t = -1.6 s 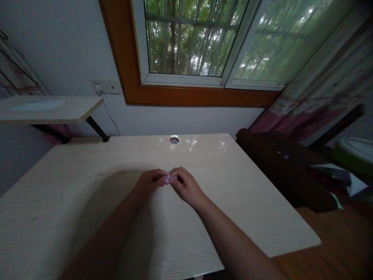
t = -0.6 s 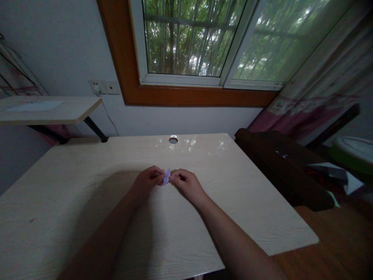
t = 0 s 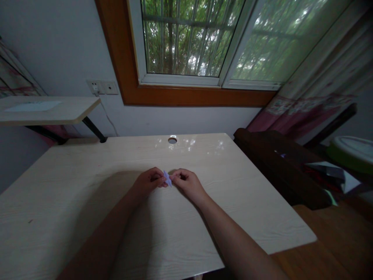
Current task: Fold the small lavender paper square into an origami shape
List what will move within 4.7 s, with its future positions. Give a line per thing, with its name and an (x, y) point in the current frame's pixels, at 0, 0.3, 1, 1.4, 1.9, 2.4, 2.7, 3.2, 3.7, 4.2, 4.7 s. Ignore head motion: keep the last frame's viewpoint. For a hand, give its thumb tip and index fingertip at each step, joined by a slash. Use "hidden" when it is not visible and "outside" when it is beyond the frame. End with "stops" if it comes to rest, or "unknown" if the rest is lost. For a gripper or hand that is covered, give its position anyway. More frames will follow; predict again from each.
left hand: (166, 179)/(163, 179) (167, 180)/(163, 181) (165, 177)/(163, 176) (164, 175)/(163, 178) (164, 175)/(163, 176) (164, 175)/(162, 177) (164, 176)/(162, 177) (162, 173)/(160, 176) stops

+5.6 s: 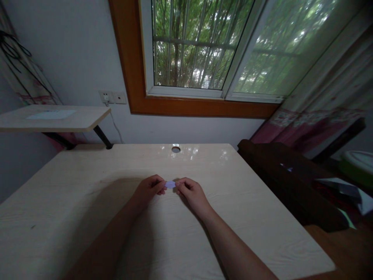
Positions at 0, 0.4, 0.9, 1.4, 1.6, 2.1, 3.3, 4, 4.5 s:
left hand: (166, 183)/(166, 188) (166, 183)/(166, 188) (166, 184)/(165, 188) (166, 182)/(165, 184) (166, 183)/(165, 183) (165, 180)/(164, 179) (166, 182)/(165, 184) stops

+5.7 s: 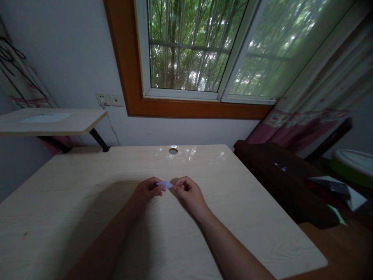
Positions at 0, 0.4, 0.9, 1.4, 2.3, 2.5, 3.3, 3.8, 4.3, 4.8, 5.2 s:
left hand: (164, 187)/(164, 188) (163, 188)/(164, 189) (165, 190)/(164, 196) (164, 188)/(163, 194) (160, 182)/(160, 186) (157, 179)/(158, 183) (163, 185)/(162, 190) (163, 185)/(161, 192) stops
right hand: (173, 187)/(176, 187) (172, 188)/(175, 188) (170, 190)/(169, 190) (170, 189)/(170, 190) (173, 185)/(172, 187) (175, 184)/(173, 185) (169, 192)/(166, 183) (168, 195)/(165, 186) (167, 198)/(167, 189) (169, 193)/(167, 187) (167, 196)/(165, 190)

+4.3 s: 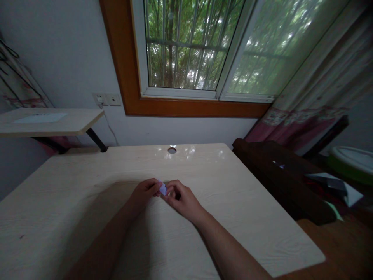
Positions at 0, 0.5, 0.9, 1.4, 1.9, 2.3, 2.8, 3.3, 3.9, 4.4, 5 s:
left hand: (162, 184)/(159, 193) (162, 184)/(160, 193) (162, 185)/(160, 194) (162, 185)/(161, 192) (161, 185)/(164, 178) (164, 189)/(167, 182) (165, 193)/(167, 184) (164, 188)/(163, 183) stops
right hand: (166, 198)/(166, 189) (168, 193)/(166, 187) (166, 196)/(164, 189) (170, 193)/(167, 187) (171, 190)/(169, 182) stops

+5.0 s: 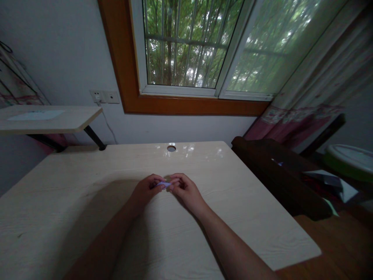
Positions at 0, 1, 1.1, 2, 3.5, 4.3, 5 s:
left hand: (165, 186)/(164, 183) (166, 190)/(164, 191) (166, 190)/(164, 191) (166, 188)/(163, 190) (166, 189)/(165, 191) (165, 186)/(165, 192) (165, 185)/(161, 186)
right hand: (170, 187)/(170, 179) (169, 189)/(169, 181) (169, 189)/(169, 181) (170, 186)/(170, 181) (174, 188)/(173, 183) (173, 189)/(172, 185) (170, 189)/(172, 187)

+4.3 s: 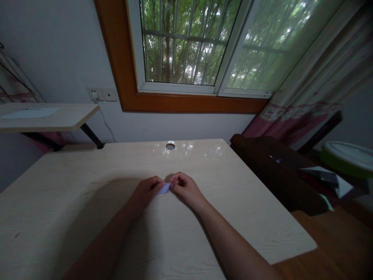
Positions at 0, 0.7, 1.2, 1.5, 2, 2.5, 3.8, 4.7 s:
right hand: (171, 187)/(171, 183) (168, 186)/(171, 184) (168, 186)/(171, 185) (168, 187)/(171, 185) (167, 186)/(167, 185) (167, 186)/(169, 185) (167, 189)/(165, 189) (168, 187)/(166, 188)

